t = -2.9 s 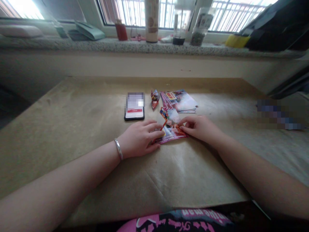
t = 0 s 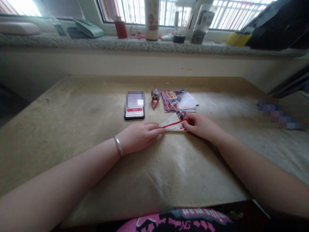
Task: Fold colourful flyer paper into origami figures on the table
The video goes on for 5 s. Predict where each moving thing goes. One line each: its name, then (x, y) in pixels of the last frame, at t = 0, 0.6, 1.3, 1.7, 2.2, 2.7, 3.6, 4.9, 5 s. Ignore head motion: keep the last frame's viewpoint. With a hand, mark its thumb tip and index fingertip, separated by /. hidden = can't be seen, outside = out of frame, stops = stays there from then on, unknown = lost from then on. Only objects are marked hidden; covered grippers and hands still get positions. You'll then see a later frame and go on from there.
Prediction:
colourful flyer sheet: (176, 123) (177, 124) (169, 124) stops
left hand: (157, 135)/(166, 131) (158, 136)/(166, 130) (157, 136)/(166, 131) (158, 135)/(165, 132) (159, 136)/(163, 132) (159, 136)/(162, 132) (159, 135)/(161, 132) (148, 134)/(153, 135) (150, 133)/(154, 133)
right hand: (183, 124)/(188, 127) (187, 121)/(189, 127) (170, 128)/(172, 130) (169, 127)/(172, 126) (169, 126)/(174, 126) stops

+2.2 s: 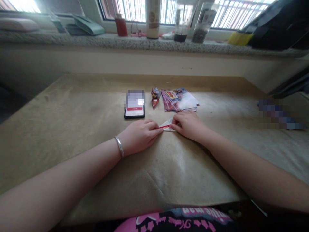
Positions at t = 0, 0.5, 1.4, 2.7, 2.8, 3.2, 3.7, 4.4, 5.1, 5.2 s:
left hand: (159, 135)/(163, 132) (159, 135)/(163, 132) (160, 135)/(161, 131) (149, 133)/(153, 134) (150, 133)/(154, 132) (154, 134)/(161, 132) (153, 134)/(156, 132) (156, 134)/(162, 131) stops
right hand: (170, 125)/(175, 126) (171, 125)/(175, 126) (172, 124)/(175, 126) (172, 125)/(176, 127) (172, 125)/(175, 127) (172, 125)/(175, 127) (172, 125)/(175, 126) (168, 125)/(171, 126) (176, 124)/(177, 125) (176, 124)/(177, 124)

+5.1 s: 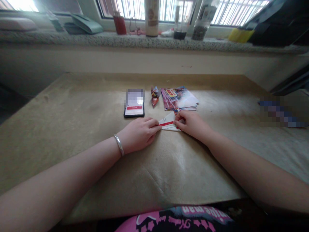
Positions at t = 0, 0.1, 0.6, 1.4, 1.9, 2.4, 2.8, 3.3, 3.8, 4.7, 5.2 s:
right hand: (175, 122)/(176, 124) (176, 123)/(176, 123) (169, 129)/(169, 129) (169, 131)/(163, 130) (172, 131)/(168, 132) (173, 130)/(168, 131) (181, 128)/(175, 130) (186, 126)/(179, 130) (193, 123)/(186, 130) (197, 120)/(192, 125) (176, 131)/(166, 131)

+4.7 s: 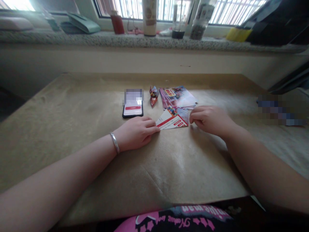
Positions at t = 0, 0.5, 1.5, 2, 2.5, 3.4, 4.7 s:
colourful flyer sheet: (172, 119) (167, 118) (165, 119) (165, 120) (166, 119) (170, 122) (165, 122)
left hand: (152, 133)/(159, 132) (157, 132)/(164, 130) (148, 133)/(154, 135) (144, 134)/(150, 137) (149, 131)/(155, 130) (156, 137)/(160, 132) (155, 135)/(162, 127)
right hand: (195, 119)/(191, 124) (175, 130)/(165, 131) (178, 129)/(166, 131) (178, 129)/(167, 131) (179, 129)/(169, 132) (181, 124)/(176, 114) (178, 126)/(176, 122)

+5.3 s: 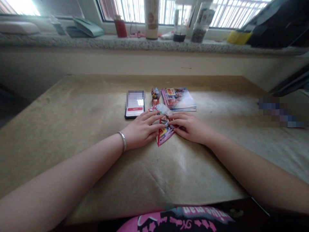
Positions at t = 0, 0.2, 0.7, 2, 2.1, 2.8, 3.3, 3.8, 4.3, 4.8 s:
colourful flyer sheet: (165, 126) (165, 126) (164, 125) (165, 120) (165, 120) (165, 119) (165, 120) (165, 120) (163, 120) (161, 128)
left hand: (158, 133)/(166, 126) (158, 131)/(162, 127) (151, 127)/(156, 128) (152, 130)/(150, 131) (152, 130)/(149, 132) (155, 125)/(155, 119) (152, 128)/(154, 121) (145, 125)/(153, 122) (148, 127)/(152, 123) (148, 134)/(156, 132)
right hand: (175, 129)/(167, 125) (175, 130)/(168, 126) (179, 131)/(170, 124) (184, 128)/(180, 129) (184, 127)/(181, 129) (171, 126)/(179, 120) (178, 126)/(182, 122) (186, 125)/(183, 123) (182, 127)/(181, 128) (178, 136)/(173, 135)

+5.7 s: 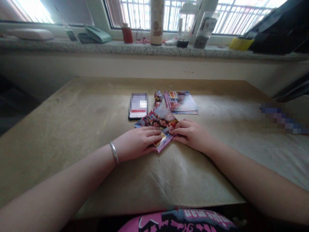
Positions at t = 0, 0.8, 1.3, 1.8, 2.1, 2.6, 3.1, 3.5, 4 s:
left hand: (158, 148)/(164, 139) (161, 138)/(158, 142) (155, 132)/(151, 134) (153, 128)/(151, 129) (153, 128)/(149, 130) (154, 130)/(153, 130) (153, 135)/(154, 132) (153, 136)/(153, 133) (156, 136)/(157, 130)
right hand: (173, 139)/(170, 134) (172, 134)/(170, 135) (175, 133)/(175, 131) stops

